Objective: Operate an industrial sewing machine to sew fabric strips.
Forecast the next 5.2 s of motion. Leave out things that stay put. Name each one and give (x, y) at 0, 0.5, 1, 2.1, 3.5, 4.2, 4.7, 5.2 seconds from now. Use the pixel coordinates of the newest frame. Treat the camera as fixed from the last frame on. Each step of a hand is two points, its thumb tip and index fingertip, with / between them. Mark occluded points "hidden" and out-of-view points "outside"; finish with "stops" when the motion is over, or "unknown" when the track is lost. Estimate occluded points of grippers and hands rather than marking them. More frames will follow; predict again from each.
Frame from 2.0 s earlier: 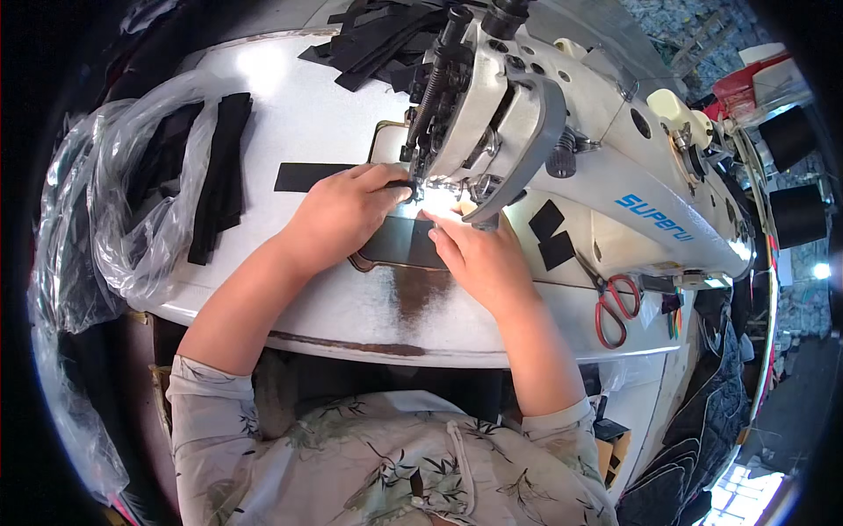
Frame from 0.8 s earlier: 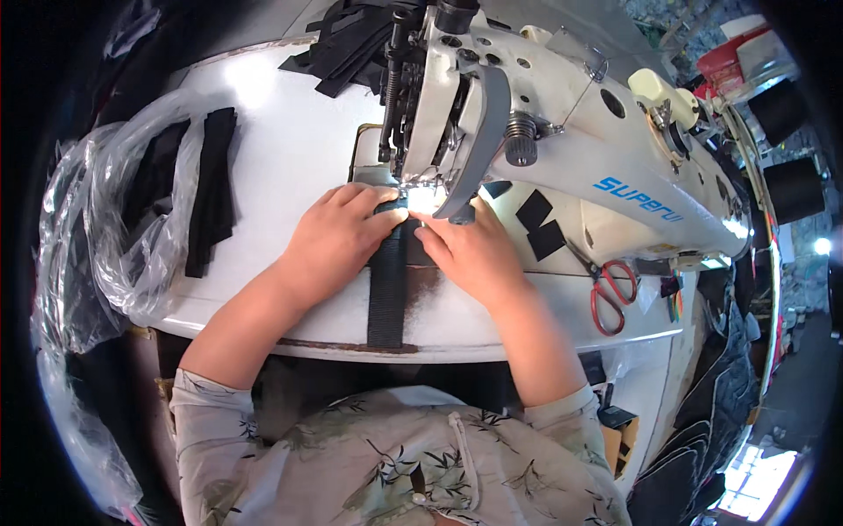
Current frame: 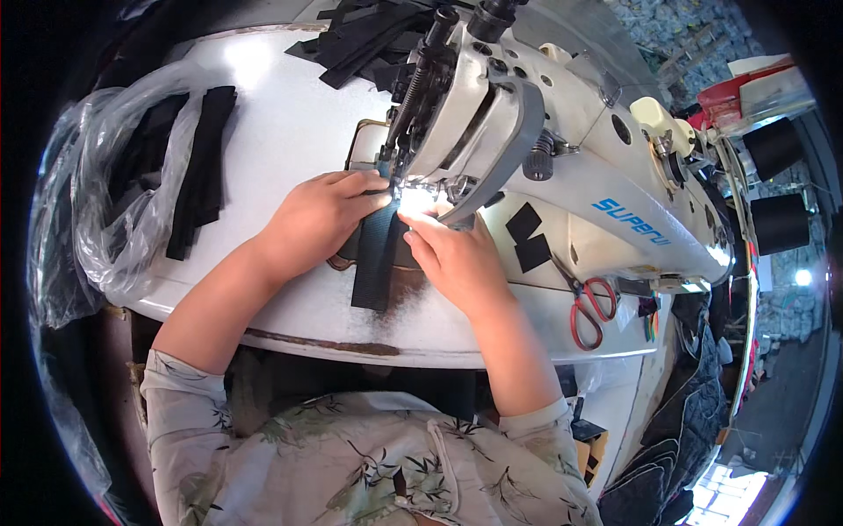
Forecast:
red-handled scissors: (585, 300) (585, 300) (585, 300) (585, 300) (576, 298) (375, 253) (424, 303) (566, 318)
black webbing strip: (377, 239) (382, 235) (425, 212) (401, 173) (365, 145) (369, 156) (363, 127) hidden
left hand: (357, 218)/(379, 201) (358, 200)/(375, 187) (354, 229)/(380, 211) (385, 188)/(383, 164) (334, 160)/(321, 158) (340, 178)/(331, 172) (332, 136)/(323, 130) (286, 146)/(266, 92)
right hand: (409, 238)/(405, 218) (404, 248)/(401, 223) (427, 233)/(433, 206) (440, 227)/(446, 198) (581, 319)/(584, 310) (406, 216)/(355, 245) (433, 298)/(401, 294) (564, 323)/(582, 294)

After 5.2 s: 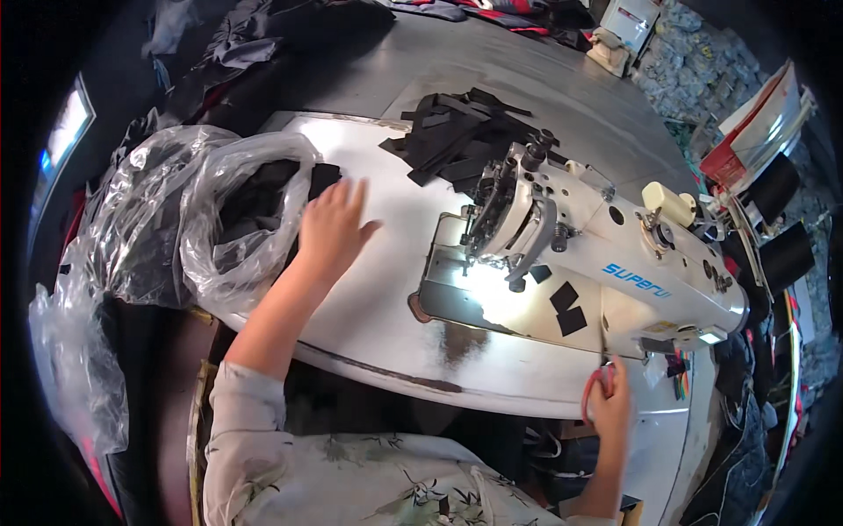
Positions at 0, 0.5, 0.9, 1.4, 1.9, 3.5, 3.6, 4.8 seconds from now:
red-handled scissors: (602, 381) (605, 360) (609, 361) (604, 349) (614, 366) stops
black webbing strip: hidden hidden hidden (309, 229) (428, 276) (452, 286) stops
stack of black webbing strips: (321, 184) (362, 231) (346, 212) (340, 220) stops
left hand: (375, 225)/(361, 178) (378, 259)/(364, 222) (334, 243)/(309, 195) (295, 260)/(282, 227) (407, 285)/(416, 276) (434, 301)/(446, 281) stops
right hand: (599, 384)/(615, 357) (602, 368)/(621, 343) (610, 371)/(622, 352) (591, 373)/(602, 351) (558, 337)/(574, 317) (466, 327)/(459, 313) stops

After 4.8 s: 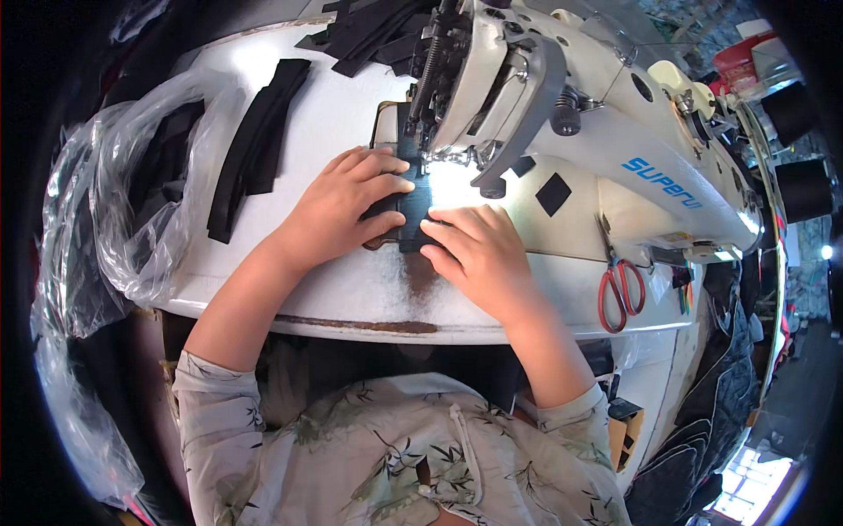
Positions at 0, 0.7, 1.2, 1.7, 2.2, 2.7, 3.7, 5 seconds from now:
black webbing strip: (414, 188) (410, 171) (409, 177) (413, 172) (416, 166) (415, 167) (413, 180) (414, 153)
left hand: (395, 217)/(404, 187) (388, 193)/(399, 166) (390, 214)/(402, 187) (400, 205)/(399, 191) (403, 213)/(402, 194) (398, 208)/(400, 190) (395, 214)/(395, 205) (378, 187)/(399, 168)
right hand: (430, 248)/(427, 227) (424, 229)/(422, 202) (427, 232)/(422, 214) (423, 235)/(427, 203) (427, 223)/(427, 210) (425, 206)/(433, 200) (433, 214)/(440, 205) (441, 212)/(435, 191)

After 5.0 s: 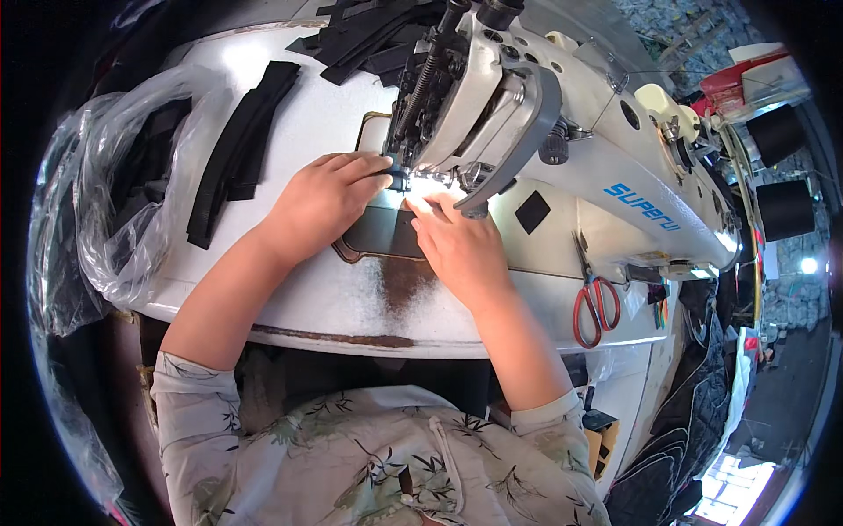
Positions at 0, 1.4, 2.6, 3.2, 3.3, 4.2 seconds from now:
black webbing strip: (396, 164) (320, 165) (383, 262) (384, 229) (385, 227) (414, 218)
left hand: (359, 198)/(381, 179) (367, 204)/(387, 190) (378, 233)/(390, 206) (366, 211)/(385, 185) (365, 211)/(384, 185) (376, 227)/(389, 194)
right hand: (421, 225)/(415, 204) (424, 227)/(415, 204) (424, 228)/(414, 205) (419, 236)/(411, 215) (420, 237)/(412, 217) (440, 238)/(436, 219)

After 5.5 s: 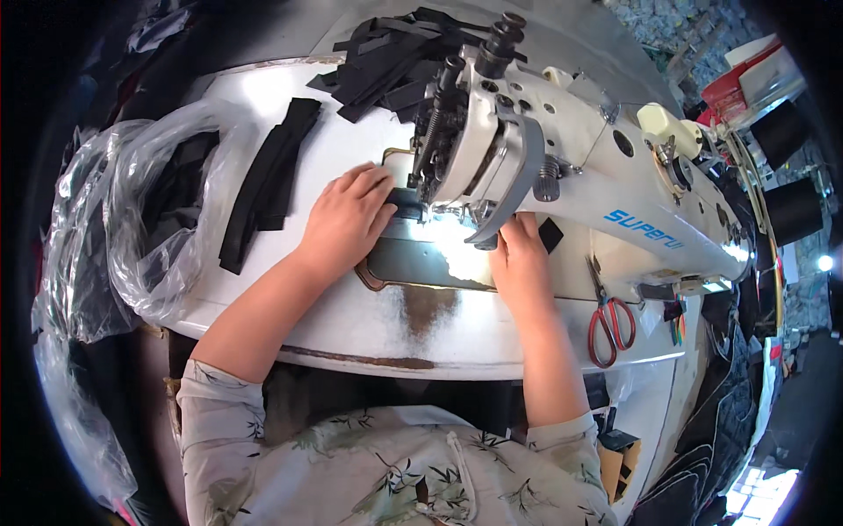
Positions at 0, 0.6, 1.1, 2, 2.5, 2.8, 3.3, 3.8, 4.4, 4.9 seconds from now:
black webbing strip: hidden hidden (240, 219) (300, 231) (335, 248) (364, 257) stops
black webbing strip: hidden hidden hidden (292, 272) (281, 247) stops
small black fabric patch: (549, 235) (549, 235) (549, 235) (526, 292) (524, 297) (529, 297) (467, 270) (459, 274) (468, 273) (533, 256)
left hand: (388, 208)/(394, 184) (401, 150)/(392, 143) (245, 210)/(223, 204) (314, 257)/(324, 232) (391, 275)/(390, 266) (422, 282)/(442, 269) (427, 280)/(445, 243) (426, 283)/(443, 258) (430, 279)/(455, 253) (427, 281)/(459, 249)
right hand: (495, 235)/(491, 209) (490, 240)/(494, 213) (474, 241)/(477, 222) (514, 310)/(526, 279) (520, 310)/(527, 282) (525, 301)/(537, 280) (450, 276)/(465, 255) (450, 285)/(456, 254) (495, 266)/(501, 263) (526, 255)/(533, 246)

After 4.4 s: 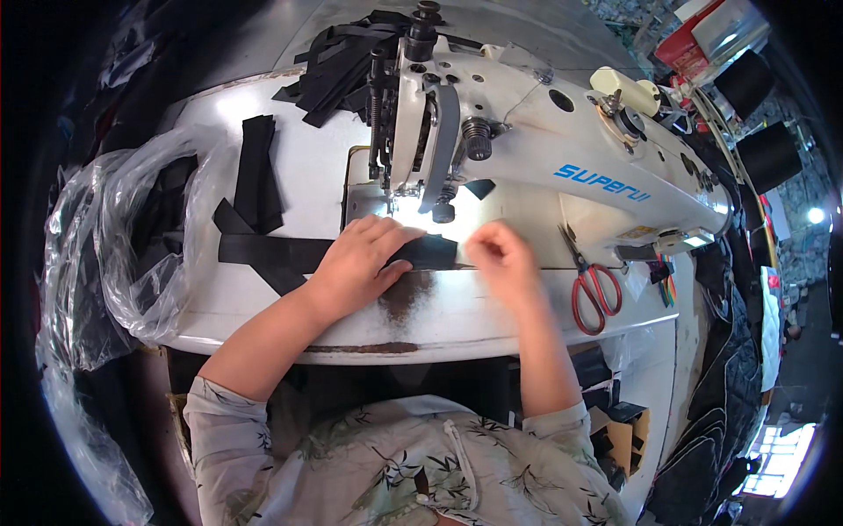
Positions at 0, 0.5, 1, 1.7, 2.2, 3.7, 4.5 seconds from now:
black webbing strip: (332, 254) (330, 254) (375, 234) (389, 229) (390, 231) (378, 208) (379, 202)
small black fabric patch: (432, 252) (500, 229) (497, 235) hidden hidden hidden hidden
left hand: (402, 265)/(421, 236) (399, 269)/(424, 232) (398, 284)/(420, 264) (375, 252)/(376, 221) (379, 254)/(381, 234) (360, 221)/(374, 196) (362, 212)/(372, 185)
right hand: (465, 245)/(471, 242) (496, 230)/(501, 221) (497, 238)/(506, 221) (416, 265)/(406, 245) (413, 275)/(405, 253) (413, 250)/(400, 232) (413, 245)/(398, 225)

